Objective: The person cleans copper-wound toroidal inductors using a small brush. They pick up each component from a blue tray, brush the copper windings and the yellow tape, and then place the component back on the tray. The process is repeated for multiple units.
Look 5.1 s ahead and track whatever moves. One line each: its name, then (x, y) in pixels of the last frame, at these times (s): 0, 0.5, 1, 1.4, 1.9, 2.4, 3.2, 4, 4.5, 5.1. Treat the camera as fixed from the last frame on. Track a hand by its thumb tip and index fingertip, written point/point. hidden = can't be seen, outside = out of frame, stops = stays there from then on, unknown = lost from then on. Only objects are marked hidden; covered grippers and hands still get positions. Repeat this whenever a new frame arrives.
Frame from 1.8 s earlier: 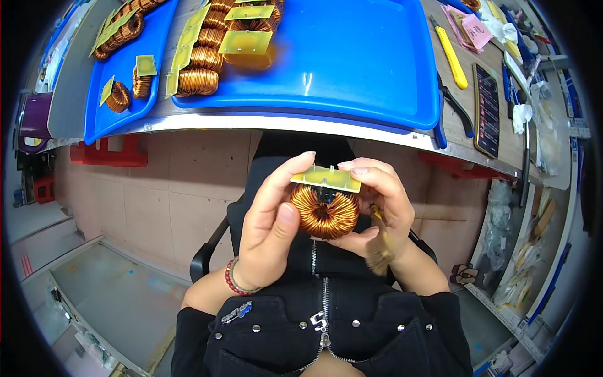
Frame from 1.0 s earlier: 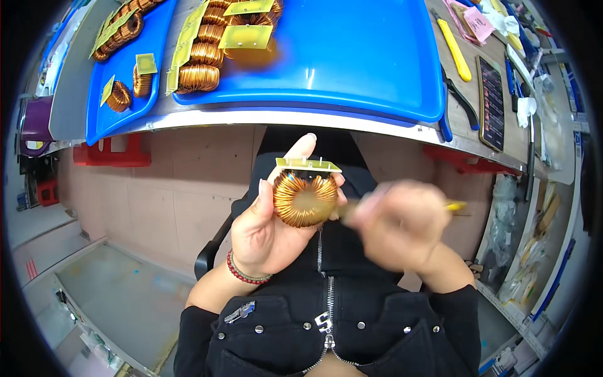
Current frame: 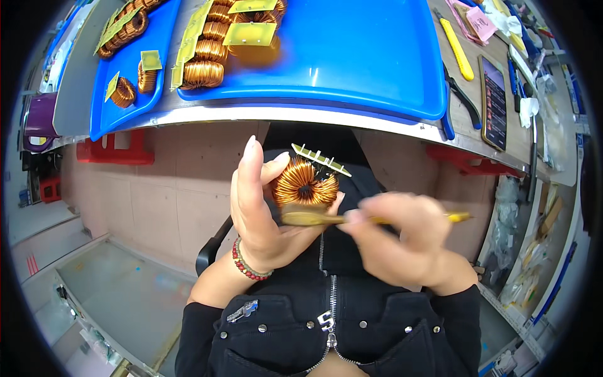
copper toroidal inductor with yellow base: (306, 182) (304, 184) (308, 196) (309, 191) (312, 187) (308, 177) (299, 172) (249, 65) (239, 64) (241, 62)
copper toroidal inductor with yellow base: (148, 73) (148, 73) (148, 73) (148, 73) (148, 73) (148, 73) (148, 73) (148, 73) (148, 67) (273, 187)
small yellow-handled brush: (369, 219) (380, 209) (419, 169) (430, 174) (421, 185) (413, 166) (406, 160) (278, 98) (283, 98) (343, 207)
left hand: (332, 196)/(250, 140) (322, 195)/(258, 144) (331, 206)/(236, 174) (343, 210)/(234, 148) (346, 211)/(231, 128) (332, 198)/(255, 112) (269, 144)/(309, 124) (167, 100)/(141, 75) (158, 78)/(139, 42) (289, 229)/(198, 104)
right hand: (362, 219)/(361, 219) (377, 206)/(379, 206) (431, 172)/(440, 163) (430, 186)/(442, 174) (419, 188)/(430, 180) (414, 172)/(418, 165) (409, 164)/(417, 157) (265, 82)/(243, 47) (259, 109)/(255, 63) (330, 172)/(357, 188)

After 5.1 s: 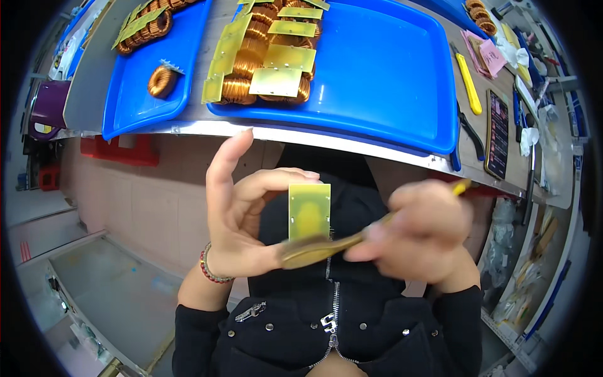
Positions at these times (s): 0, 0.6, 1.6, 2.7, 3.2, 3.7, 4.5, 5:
copper toroidal inductor with yellow base: (309, 213) (334, 231) (348, 212) (332, 236) (331, 251) (327, 249) (330, 241) (331, 244)
small yellow-handled brush: (369, 234) (385, 254) (477, 154) (452, 245) (452, 236) (451, 242) (450, 234) (448, 236)
pliers with blue and black handles: (464, 134) (464, 134) (468, 144) (421, 237) stops
left hand: (317, 250)/(243, 128) (307, 216)/(318, 152) (348, 222)/(351, 175) (334, 233)/(361, 220) (335, 250)/(361, 235) (326, 244)/(353, 229) (353, 263)/(349, 211) (355, 270)/(353, 218)
right hand: (359, 202)/(383, 218) (333, 264)/(365, 197) (466, 157)/(482, 137) (441, 225)/(439, 219) (437, 231)/(433, 218) (435, 222)/(437, 219) (438, 231)/(435, 208) (438, 236)/(434, 215)

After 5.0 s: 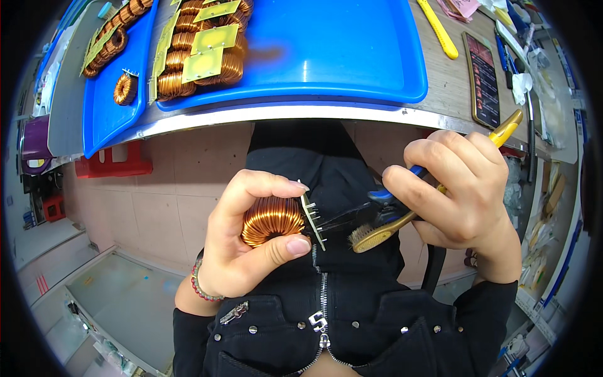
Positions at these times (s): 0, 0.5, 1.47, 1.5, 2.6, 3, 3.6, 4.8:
copper toroidal inductor with yellow base: (279, 220) (280, 226) (279, 213) (279, 214) (279, 197) (280, 190) (281, 190) (285, 188)
small yellow-handled brush: (429, 198) (428, 192) (435, 186) (435, 185) (456, 78) (377, 195) (356, 203) (363, 217)
pliers with blue and black handles: (384, 203) (388, 197) (399, 178) (401, 177) (439, 74) (439, 83) stops
left hand: (310, 248)/(296, 187) (312, 246)/(283, 194) (301, 247)/(273, 175) (296, 248)/(273, 173) (223, 164)/(294, 131) (228, 169)/(279, 135) (226, 167)/(280, 128) (314, 198)/(237, 159)
right hand: (416, 200)/(404, 173) (417, 195)/(403, 167) (424, 183)/(411, 153) (426, 179)/(414, 149) (456, 79)/(484, 65) (369, 191)/(377, 194) (351, 208)/(347, 206) (366, 229)/(363, 223)

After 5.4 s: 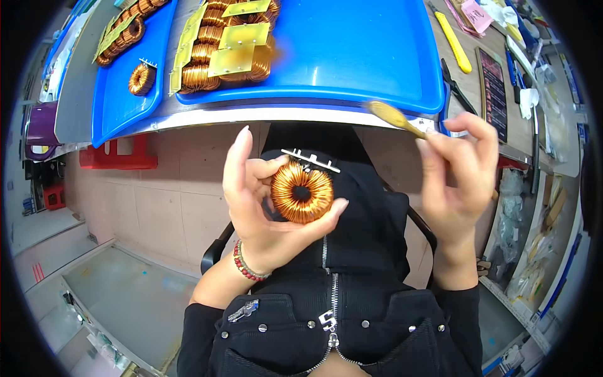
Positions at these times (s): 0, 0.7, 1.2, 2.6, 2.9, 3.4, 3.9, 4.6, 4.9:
copper toroidal inductor with yellow base: (236, 63) (236, 63) (236, 63) (236, 63) (245, 49) (233, 45) stops
copper toroidal inductor with yellow base: (302, 188) (307, 175) (319, 187) outside (262, 92) (227, 77) (243, 69) stops
small yellow-handled brush: (422, 136) (417, 170) (392, 181) hidden (320, 122) (285, 105) (298, 81) (327, 98) (330, 105)
left hand: (338, 206)/(244, 129) (262, 153)/(307, 128) (271, 157)/(313, 129) (234, 84)/(237, 26) (237, 72)/(233, 20) outside outside (216, 107)/(170, 41) (212, 99)/(161, 51)
right hand: (424, 148)/(429, 142) (419, 176)/(426, 169) (396, 184)/(401, 179) (339, 29)/outside (306, 119)/(278, 81) (267, 106)/(230, 80) (275, 103)/(238, 71) (292, 109)/(313, 86) (312, 109)/(318, 107)

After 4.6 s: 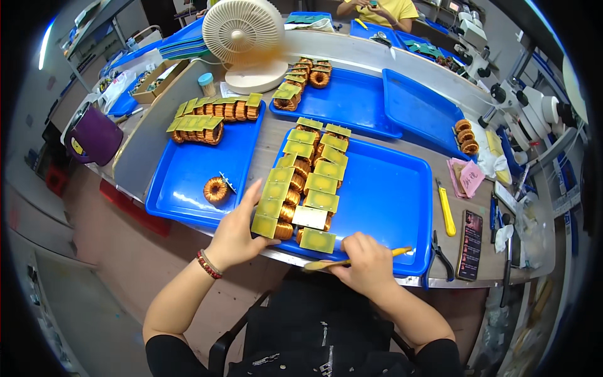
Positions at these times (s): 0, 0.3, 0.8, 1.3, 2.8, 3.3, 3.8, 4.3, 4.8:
copper toroidal inductor with yellow base: (218, 189) (218, 189) (218, 189) (205, 189) (319, 315) (338, 329) (341, 320) (339, 322) (334, 314)
small yellow-handled brush: (354, 260) (354, 262) (347, 259) (348, 263) (372, 300) (368, 346) (383, 332) (414, 310) (445, 270)
left hand: (276, 244)/(257, 179) (274, 236)/(249, 184) (235, 210)/(226, 183) (219, 195)/(210, 176) (338, 329)/(320, 273) (349, 334)/(350, 292) (321, 310)/(347, 290) (317, 310)/(345, 290) (323, 311)/(337, 283)
right hand: (329, 262)/(348, 251) (341, 262)/(346, 262) (328, 259)/(338, 257) (331, 263)/(326, 250) (363, 303)/(370, 306) (336, 341)/(355, 311) (368, 343)/(403, 303) (407, 313)/(418, 308) (426, 271)/(449, 250)

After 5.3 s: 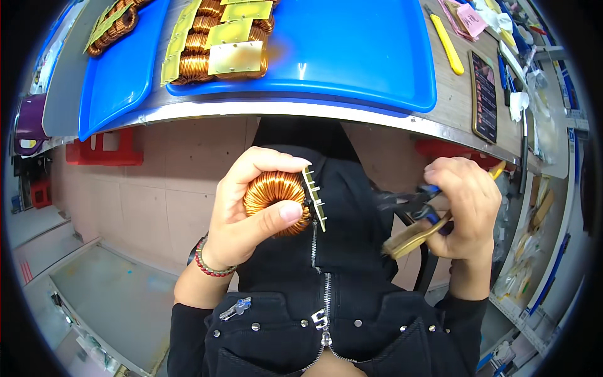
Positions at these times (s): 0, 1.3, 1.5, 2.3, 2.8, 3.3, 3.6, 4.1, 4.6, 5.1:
copper toroidal inductor with yellow base: (282, 202) (286, 205) (303, 190) (308, 197) (302, 184) (303, 179) (311, 184) (309, 191) (305, 199) (309, 203)
small yellow-handled brush: (443, 221) (436, 202) (484, 139) (405, 169) (369, 220) (369, 201) (367, 215) (403, 161) (390, 187) (380, 216)
pliers with blue and black handles: (422, 202) (398, 189) (480, 131) (448, 99) stops
left hand: (301, 209)/(300, 162) (304, 212)/(293, 142) (257, 169)/(308, 146) (276, 195)/(305, 152) (271, 193)/(292, 139) (279, 192)/(287, 134) (276, 183)/(307, 139) (268, 185)/(310, 143) (320, 207)/(265, 145) (328, 209)/(294, 158)
right hand: (428, 206)/(431, 175) (429, 184)/(422, 150) (468, 132)/(488, 115) (389, 164)/(409, 171) (348, 225)/(362, 219) (346, 199)/(369, 204) (347, 219)/(355, 217) (400, 157)/(404, 155) (387, 189)/(389, 189) (368, 219)/(379, 219)

